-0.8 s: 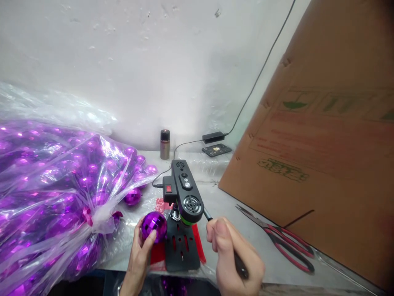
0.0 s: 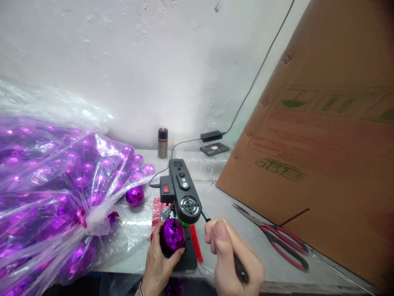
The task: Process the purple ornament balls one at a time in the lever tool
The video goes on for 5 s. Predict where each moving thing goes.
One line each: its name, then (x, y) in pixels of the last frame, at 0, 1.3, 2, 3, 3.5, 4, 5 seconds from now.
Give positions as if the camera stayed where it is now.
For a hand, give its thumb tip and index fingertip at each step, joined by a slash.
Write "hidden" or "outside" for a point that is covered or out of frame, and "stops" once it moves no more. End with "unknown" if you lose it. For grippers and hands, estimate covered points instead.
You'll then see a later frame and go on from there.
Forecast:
shiny purple ornament ball: (172, 235) (177, 236) (180, 240) (181, 239) (181, 238) (180, 239) (171, 266)
metal press lever with black grip: (228, 250) (226, 249) (228, 253) hidden hidden (215, 252) (225, 255)
left hand: (176, 245)/(162, 222) (179, 243)/(168, 222) (185, 247)/(169, 222) (181, 246)/(169, 223) (182, 245)/(170, 223) (182, 244)/(170, 223) (181, 257)/(166, 233)

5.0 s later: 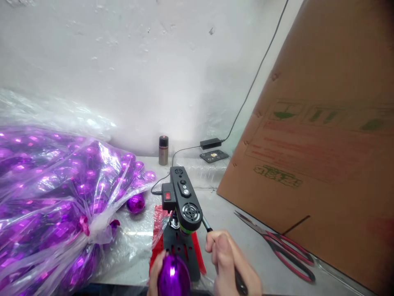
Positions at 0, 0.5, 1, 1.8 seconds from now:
shiny purple ornament ball: (136, 204) (134, 205) (143, 213) (176, 244)
left hand: (183, 268)/(168, 242) (138, 215)/(136, 212) (139, 206)/(138, 204) (177, 254)/(162, 230)

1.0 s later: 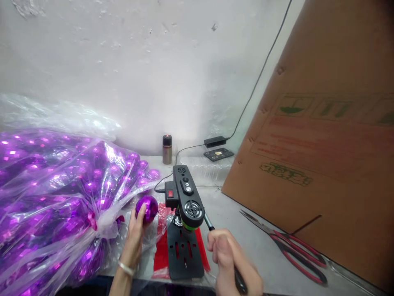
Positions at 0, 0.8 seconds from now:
shiny purple ornament ball: (147, 210) (179, 242)
left hand: (143, 204)/(143, 202) (181, 251)/(167, 228)

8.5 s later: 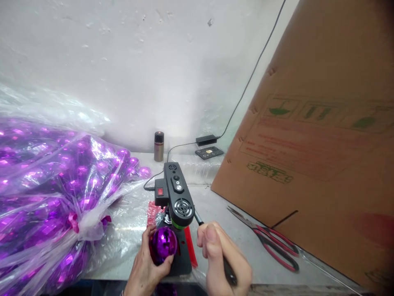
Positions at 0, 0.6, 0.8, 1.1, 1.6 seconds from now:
shiny purple ornament ball: (164, 244) (158, 235) (161, 235) (165, 237) (172, 239)
left hand: (166, 251)/(156, 223) (155, 231)/(152, 219) (159, 233)/(154, 221) (167, 243)/(158, 224) (172, 248)/(164, 225)

